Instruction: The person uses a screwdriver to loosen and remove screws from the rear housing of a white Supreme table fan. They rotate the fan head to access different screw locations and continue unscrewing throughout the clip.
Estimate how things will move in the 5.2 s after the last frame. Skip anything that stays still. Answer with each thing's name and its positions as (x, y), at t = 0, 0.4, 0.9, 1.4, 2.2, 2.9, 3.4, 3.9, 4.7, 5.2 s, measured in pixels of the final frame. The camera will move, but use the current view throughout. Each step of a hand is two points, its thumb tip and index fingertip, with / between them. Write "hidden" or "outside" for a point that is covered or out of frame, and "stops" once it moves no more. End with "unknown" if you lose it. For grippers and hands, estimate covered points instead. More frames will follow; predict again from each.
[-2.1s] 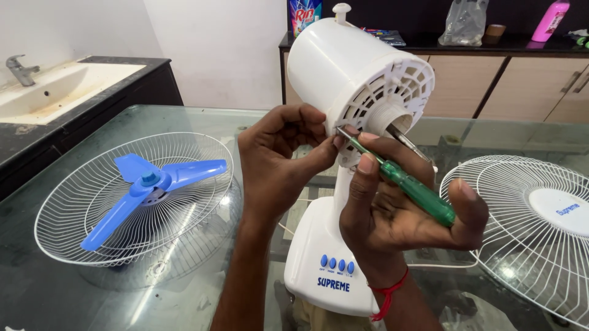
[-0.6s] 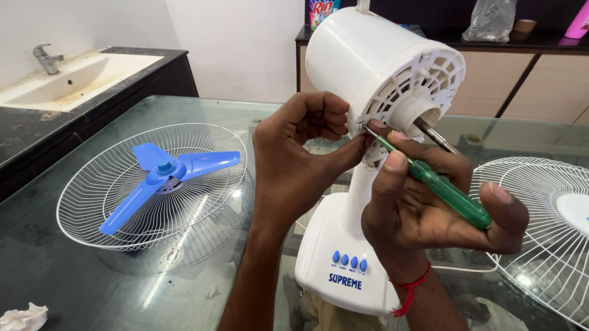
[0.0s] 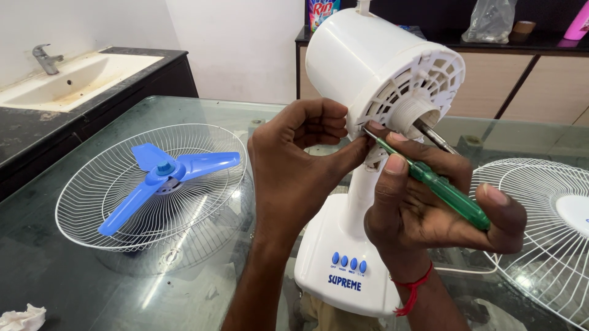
green-handled screwdriver: (426, 177) (420, 175) (415, 179) (415, 179) (429, 172) (435, 174) (424, 180) (412, 185) (438, 171) (432, 173)
left hand: (369, 139)/(342, 113) (364, 138)/(339, 109) (361, 139)/(341, 110) (366, 138)/(348, 116) (370, 140)/(348, 120) (370, 141)/(351, 116) (368, 140)/(352, 117) (369, 140)/(350, 124) stops
right hand: (393, 154)/(464, 188) (388, 158)/(455, 187) (380, 162)/(450, 187) (382, 164)/(445, 188) (393, 156)/(460, 183) (404, 157)/(472, 186) (391, 162)/(455, 192) (383, 165)/(436, 200) (406, 153)/(477, 182) (395, 155)/(473, 180)

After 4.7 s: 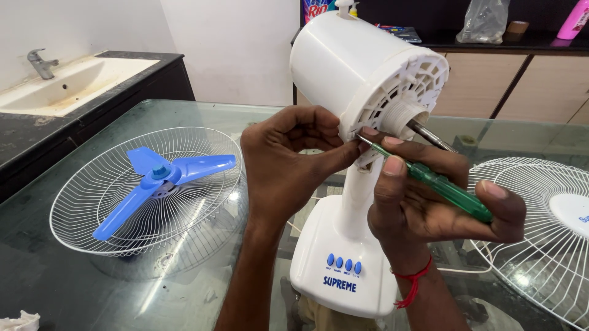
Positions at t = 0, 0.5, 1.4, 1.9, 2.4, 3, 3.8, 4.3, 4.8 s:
green-handled screwdriver: (423, 175) (417, 176) (407, 181) (459, 185) (498, 137) (486, 138) (456, 140) (456, 142) (447, 146)
left hand: (357, 144)/(338, 122) (364, 143)/(338, 125) (362, 142)/(338, 128) (378, 150)/(339, 132) (365, 142)/(370, 76) (382, 115)/(364, 74) (385, 104)/(392, 52) (392, 77)/(382, 57) (384, 92)/(364, 65)
right hand: (393, 157)/(461, 185) (382, 159)/(456, 183) (369, 167)/(404, 150) (421, 153)/(516, 189) (465, 123)/(551, 151) (450, 117)/(517, 136) (427, 124)/(494, 144) (429, 126)/(490, 146) (420, 137)/(478, 154)

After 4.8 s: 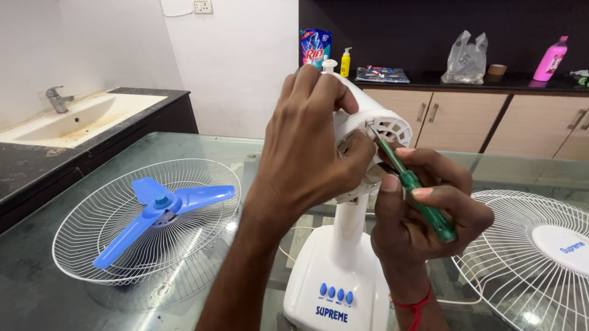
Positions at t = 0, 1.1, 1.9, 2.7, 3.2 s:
left hand: (358, 136)/(341, 114) (355, 151)/(342, 118) (364, 145)/(350, 100) (365, 148)/(349, 106) (361, 154)/(352, 119)
right hand: (389, 174)/(435, 190) (379, 174)/(422, 186) (393, 173)/(434, 188) (381, 173)/(425, 183) (399, 170)/(441, 182)

